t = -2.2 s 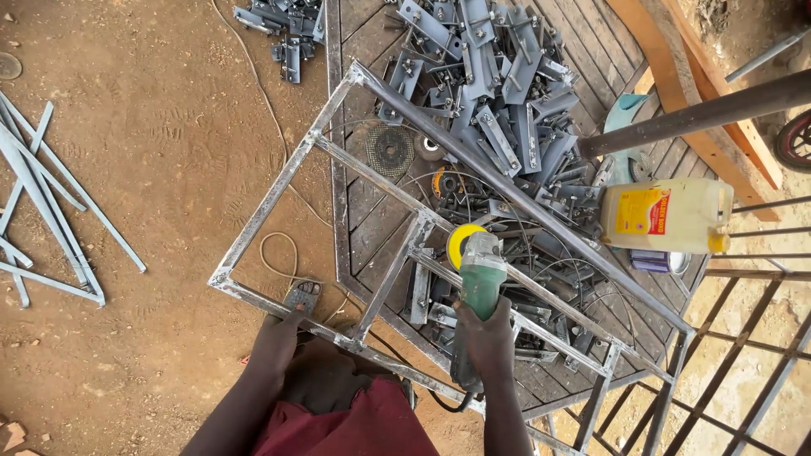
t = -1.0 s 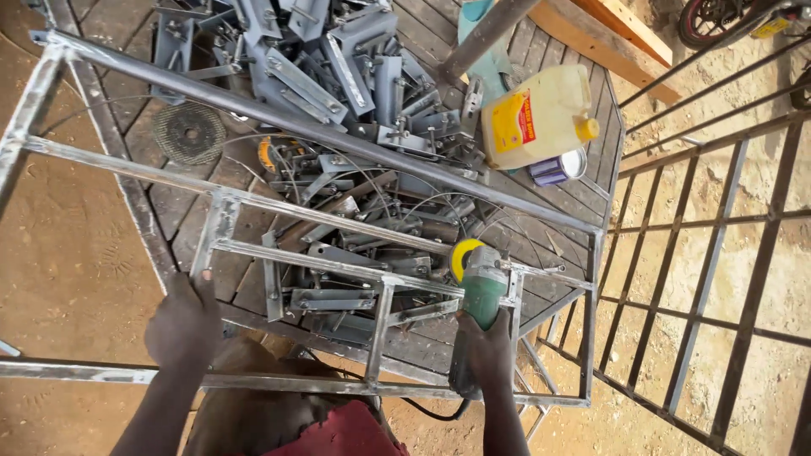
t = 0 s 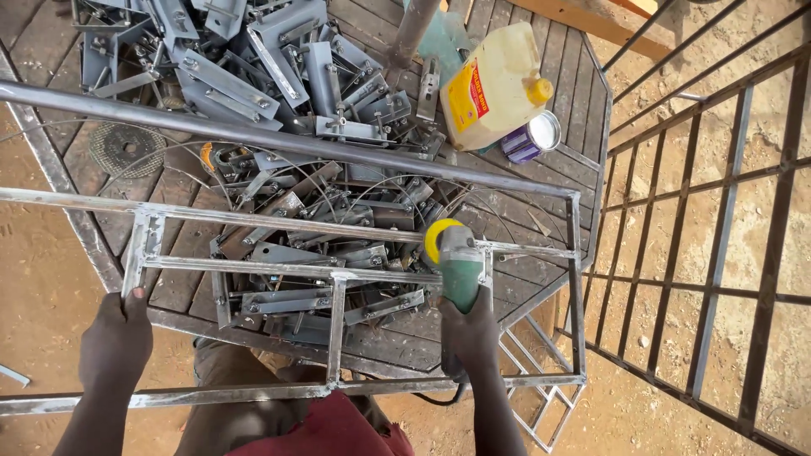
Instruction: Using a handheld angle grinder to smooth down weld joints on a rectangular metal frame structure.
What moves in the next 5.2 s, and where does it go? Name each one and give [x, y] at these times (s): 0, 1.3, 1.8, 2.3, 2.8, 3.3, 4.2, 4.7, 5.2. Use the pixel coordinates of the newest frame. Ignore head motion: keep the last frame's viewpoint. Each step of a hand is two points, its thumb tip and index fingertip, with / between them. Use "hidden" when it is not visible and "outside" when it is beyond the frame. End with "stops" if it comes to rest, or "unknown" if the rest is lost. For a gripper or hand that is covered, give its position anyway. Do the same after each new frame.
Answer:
green angle grinder with yellow disc: [461, 281] [473, 276] [473, 281] [485, 286] [591, 280] [571, 289] [596, 286] [562, 289] [512, 276]
right hand: [444, 301]/[466, 297] [451, 292]/[475, 296] [452, 297]/[477, 299] [469, 303]/[491, 303] [570, 290]/[588, 298] [554, 300]/[571, 306] [575, 292]/[593, 301] [543, 298]/[562, 302] [494, 291]/[517, 291]

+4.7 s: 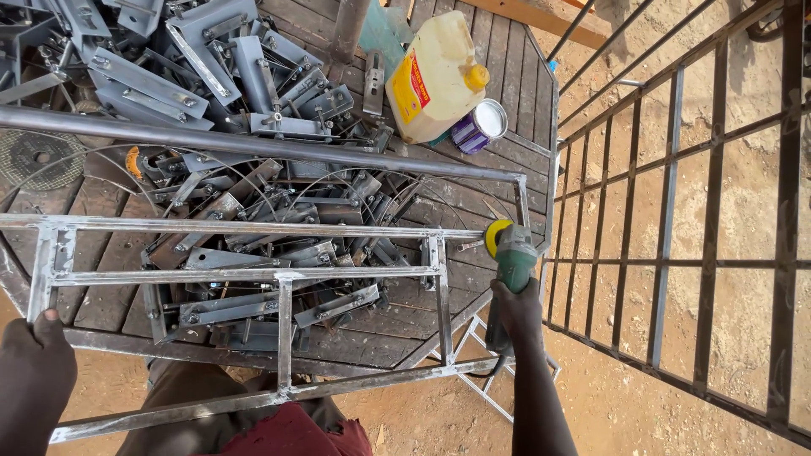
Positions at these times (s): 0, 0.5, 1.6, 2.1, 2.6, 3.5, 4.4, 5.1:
green angle grinder with yellow disc: [513, 271] [461, 262] outside [16, 279] outside outside outside outside
welded rectangular metal frame: [246, 263] [248, 264] [144, 261] [99, 271] [72, 280] [15, 289] [43, 310] [81, 306]
left hand: [46, 311]/[49, 344] [48, 312]/[51, 337] outside outside outside outside outside outside
right hand: [495, 282]/[515, 285] [443, 278]/[468, 276] outside outside/[39, 307] outside outside outside outside

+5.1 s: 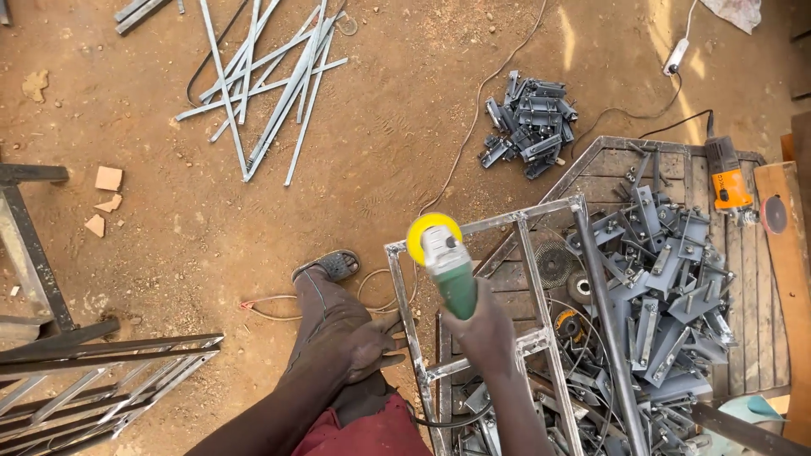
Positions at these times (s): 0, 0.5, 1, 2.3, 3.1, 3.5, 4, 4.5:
green angle grinder with yellow disc: [456, 286] [444, 283] [432, 274] [442, 278] stops
right hand: [442, 311]/[465, 295] [433, 310]/[454, 295] [421, 302]/[442, 285] [432, 311]/[453, 284] stops

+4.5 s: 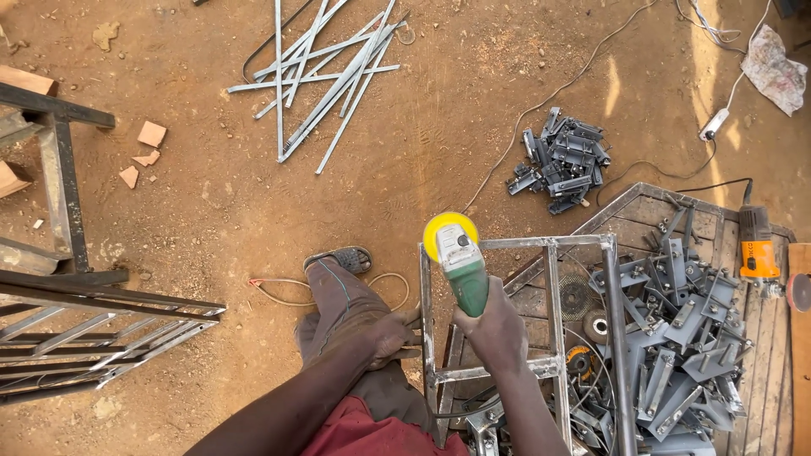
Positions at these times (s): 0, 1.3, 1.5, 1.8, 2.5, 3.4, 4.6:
green angle grinder with yellow disc: [468, 285] [517, 288] [591, 280] [576, 277] [454, 400] [379, 334] [370, 296]
welded rectangular metal frame: [542, 413] [533, 410] [534, 409] [559, 446] [559, 446] [559, 446] outside
left hand: [412, 346]/[428, 304] [410, 334]/[432, 312] [413, 325]/[434, 312] [416, 281]/[414, 277] [440, 201]/[434, 210] [517, 217]/[477, 239] [513, 224]/[478, 233]
right hand: [457, 312]/[478, 290] [498, 309]/[518, 306] [562, 288]/[585, 297] [550, 288]/[575, 294] [425, 402]/[434, 420] [362, 314]/[358, 345] [351, 274]/[347, 317]

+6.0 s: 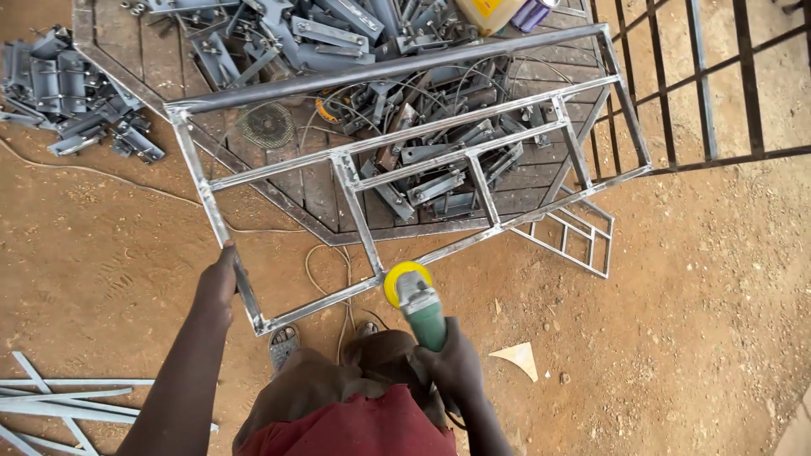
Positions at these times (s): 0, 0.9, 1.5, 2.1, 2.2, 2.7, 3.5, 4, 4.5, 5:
green angle grinder with yellow disc: [426, 320] [515, 277] [527, 260] [521, 277] [525, 274] [515, 278] [626, 226] [623, 218] [580, 242] [624, 228]
welded rectangular metal frame: [433, 155] [414, 165] [419, 157] [420, 158] [421, 155] [417, 156] [408, 160] [406, 162] [399, 168] [401, 166]
left hand: [230, 239]/[246, 268] [376, 289]/[352, 300] [370, 286]/[353, 285] [373, 286]/[353, 286] [372, 287]/[353, 285] [366, 287]/[352, 280] [487, 243]/[467, 243] [483, 240]/[474, 246] [474, 247]/[469, 246] [479, 239]/[473, 242]
right hand: [420, 348]/[440, 333] [511, 298]/[523, 289] [513, 276]/[532, 278] [505, 294]/[525, 296] [508, 292]/[527, 293] [506, 295]/[523, 291] [616, 237]/[628, 235] [617, 233]/[627, 226] [587, 258]/[592, 245] [617, 243]/[627, 237]

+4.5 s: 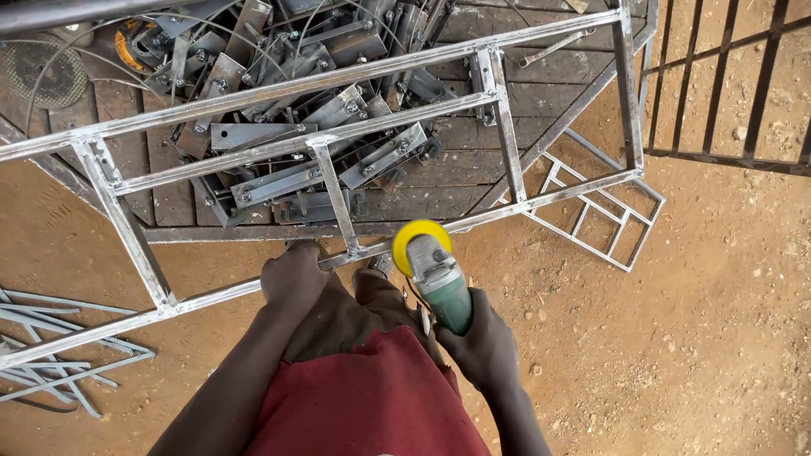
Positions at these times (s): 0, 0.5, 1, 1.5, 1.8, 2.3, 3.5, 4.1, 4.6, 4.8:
green angle grinder with yellow disc: [447, 299] [528, 287] [489, 291] [629, 241] [586, 266] [616, 248] [538, 233] [538, 153] [549, 254] [535, 169]
welded rectangular metal frame: [266, 139] [265, 142] [268, 140] [285, 144] [281, 138] [283, 139] [275, 135] [270, 136] stops
left hand: [320, 270]/[320, 266] [320, 265]/[323, 263] [326, 265]/[321, 264] [415, 254]/[392, 224] [444, 234]/[426, 231] [445, 231]/[427, 227] [442, 235]/[418, 231] [443, 236]/[417, 236] [439, 239]/[417, 224] [442, 237]/[418, 234]
right hand: [441, 328]/[467, 305] [503, 309]/[535, 298] [476, 321]/[504, 297] [598, 255]/[630, 254] [562, 285]/[589, 275] [591, 257]/[612, 259] [517, 257]/[548, 244] [512, 176]/[546, 168] [528, 270]/[548, 269] [505, 190]/[539, 184]

